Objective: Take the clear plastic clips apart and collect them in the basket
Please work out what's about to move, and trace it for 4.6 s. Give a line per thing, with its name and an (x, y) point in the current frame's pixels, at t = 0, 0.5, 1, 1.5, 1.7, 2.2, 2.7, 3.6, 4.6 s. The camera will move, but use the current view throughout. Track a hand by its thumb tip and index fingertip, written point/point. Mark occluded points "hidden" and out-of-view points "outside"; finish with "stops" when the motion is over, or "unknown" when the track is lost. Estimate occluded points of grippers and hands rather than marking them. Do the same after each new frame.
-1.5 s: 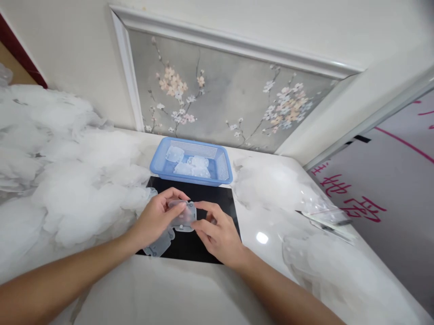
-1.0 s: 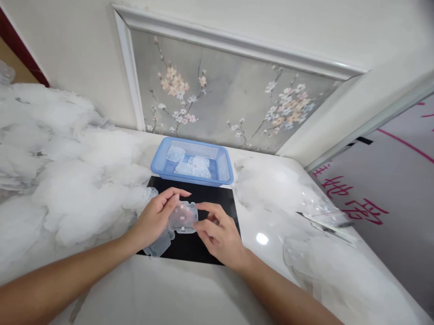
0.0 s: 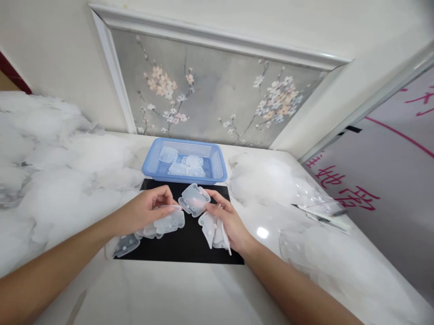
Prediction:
bunch of clear plastic clips: (216, 230) (215, 220) (203, 252) (201, 255) (203, 252) (202, 253) (219, 241) (226, 240) (204, 227)
clear plastic clip: (168, 220) (174, 210) (177, 238) (176, 246) (179, 240) (178, 244) (179, 219) (177, 216) (179, 210)
left hand: (178, 207)/(169, 210) (173, 190)/(178, 194) (191, 216)/(182, 223) (189, 216)/(175, 228) (186, 207)/(175, 226) (187, 216)/(174, 231) (179, 200)/(186, 206) (165, 187)/(181, 185) (159, 183)/(181, 183)
right hand: (205, 204)/(201, 194) (213, 197)/(210, 198) (188, 220)/(197, 215) (185, 226)/(196, 219) (188, 222)/(198, 217) (187, 225)/(197, 218) (229, 229)/(228, 227) (218, 221)/(215, 208) (198, 217)/(195, 199)

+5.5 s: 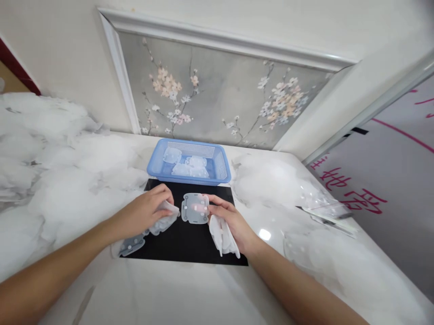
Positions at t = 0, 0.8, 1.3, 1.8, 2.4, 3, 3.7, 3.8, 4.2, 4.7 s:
bunch of clear plastic clips: (223, 236) (210, 231) (209, 228) (208, 225) (218, 237) (215, 241) (219, 242) (219, 242) (203, 167) (194, 165)
small stack of clear plastic clips: (163, 218) (179, 210) (170, 207) (162, 210) (158, 220) (173, 218) (161, 222) (161, 222) (157, 217) (156, 219)
left hand: (172, 209)/(171, 211) (177, 198)/(174, 196) (168, 193)/(170, 194) (165, 192)/(161, 198) (176, 199)/(174, 197) (191, 209)/(182, 224) (179, 195)/(181, 185) (177, 194)/(180, 186) (163, 183)/(177, 189) (155, 181)/(170, 181)
right hand: (207, 206)/(201, 198) (201, 219)/(196, 195) (207, 215)/(201, 221) (203, 217)/(196, 209) (201, 210)/(204, 216) (194, 218)/(198, 224) (197, 215)/(203, 223) (197, 215)/(203, 223) (199, 158)/(203, 164) (174, 195)/(178, 193)

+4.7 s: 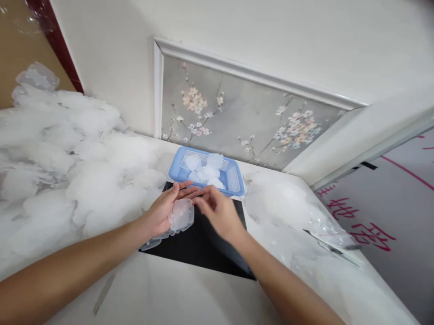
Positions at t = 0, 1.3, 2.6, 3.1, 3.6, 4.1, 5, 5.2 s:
small stack of clear plastic clips: (181, 215) (195, 191) (214, 213) (213, 210) (215, 207) hidden hidden hidden
small stack of clear plastic clips: hidden (173, 221) (173, 221) (182, 222) (195, 202) (203, 210) (201, 216) (198, 216)
bunch of clear plastic clips: hidden (219, 216) (229, 232) (236, 234) (240, 237) (238, 231) (224, 241) (230, 242)
left hand: (179, 181)/(192, 183) (199, 188)/(199, 190) (168, 222)/(188, 211) (181, 220)/(181, 219) (198, 200)/(201, 193) (200, 219)/(208, 200) (201, 225)/(209, 205) (202, 222)/(206, 203)
right hand: (198, 196)/(200, 195) (230, 203)/(224, 204) (225, 207)/(220, 205) (225, 209)/(220, 201) (227, 206)/(221, 200) (227, 207)/(230, 210) (211, 230)/(202, 216) (221, 213)/(219, 218)

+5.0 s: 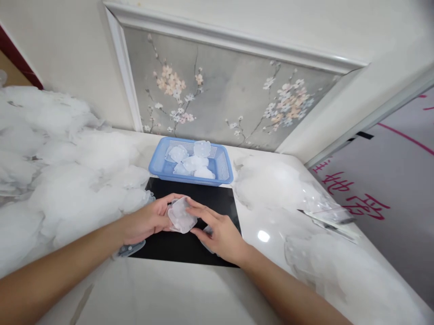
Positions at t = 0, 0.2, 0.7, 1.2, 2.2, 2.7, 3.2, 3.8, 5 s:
small stack of clear plastic clips: (182, 215) (179, 216) (176, 210) (180, 210) (195, 213) (197, 210) hidden hidden hidden
clear plastic clip: (132, 247) (132, 247) (132, 247) (132, 247) (132, 244) (168, 211) (179, 214) (196, 205) hidden
bunch of clear plastic clips: (210, 238) (215, 240) (225, 233) (216, 237) (224, 235) (222, 233) (201, 240) (226, 234) hidden
thick stack of clear plastic clips: hidden hidden hidden hidden hidden hidden hidden (140, 207) (169, 214)
left hand: (181, 226)/(191, 202) (182, 222)/(189, 200) (175, 188)/(187, 191) (167, 180)/(188, 190) (123, 235)/(138, 238) (177, 203)/(172, 198) (173, 185)/(187, 193) (152, 181)/(154, 196) (178, 206)/(180, 194)
right hand: (196, 228)/(185, 215) (204, 210)/(202, 214) (211, 200)/(207, 198) (203, 215)/(222, 228) (207, 205)/(201, 197) (208, 202)/(203, 197) (193, 230)/(185, 208) (209, 201)/(211, 213) unknown

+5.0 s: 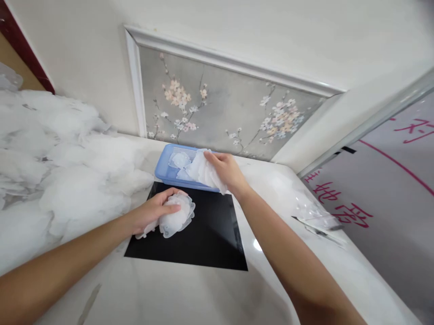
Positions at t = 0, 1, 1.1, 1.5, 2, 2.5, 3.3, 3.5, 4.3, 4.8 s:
thick stack of clear plastic clips: (176, 215) (180, 214) (180, 212) (183, 214) (183, 215) (184, 218) (184, 224) (184, 224) (184, 226) (183, 216)
clear plastic clip: (145, 229) (161, 231) stops
bunch of clear plastic clips: hidden (209, 204) (209, 204) (210, 203) (210, 204) (217, 206) (217, 202) (217, 202) (222, 220) (224, 224)
left hand: (185, 207)/(186, 197) (186, 210)/(185, 192) (185, 208)/(183, 193) (187, 210)/(183, 200) (186, 211)/(183, 201) (186, 220)/(176, 213) (183, 226)/(174, 221) (183, 226)/(174, 221) (185, 226)/(175, 222) (186, 209)/(176, 206)

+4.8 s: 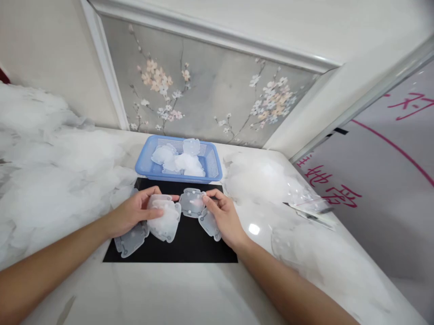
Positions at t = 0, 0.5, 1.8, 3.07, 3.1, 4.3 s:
thick stack of clear plastic clips: (164, 218) (161, 208) (166, 202) (165, 211) (165, 211) (182, 215)
bunch of clear plastic clips: (209, 222) (206, 213) (209, 220) (210, 224) (210, 225) (205, 237)
left hand: (166, 210)/(156, 207) (161, 190)/(168, 186) (163, 203)/(166, 181) (157, 185)/(176, 189) (157, 185)/(175, 189) (155, 195)/(154, 209)
right hand: (202, 195)/(202, 200) (207, 192)/(201, 198) (204, 195)/(201, 201) (202, 197)/(203, 206) (201, 197)/(201, 205) (193, 207)/(197, 212)

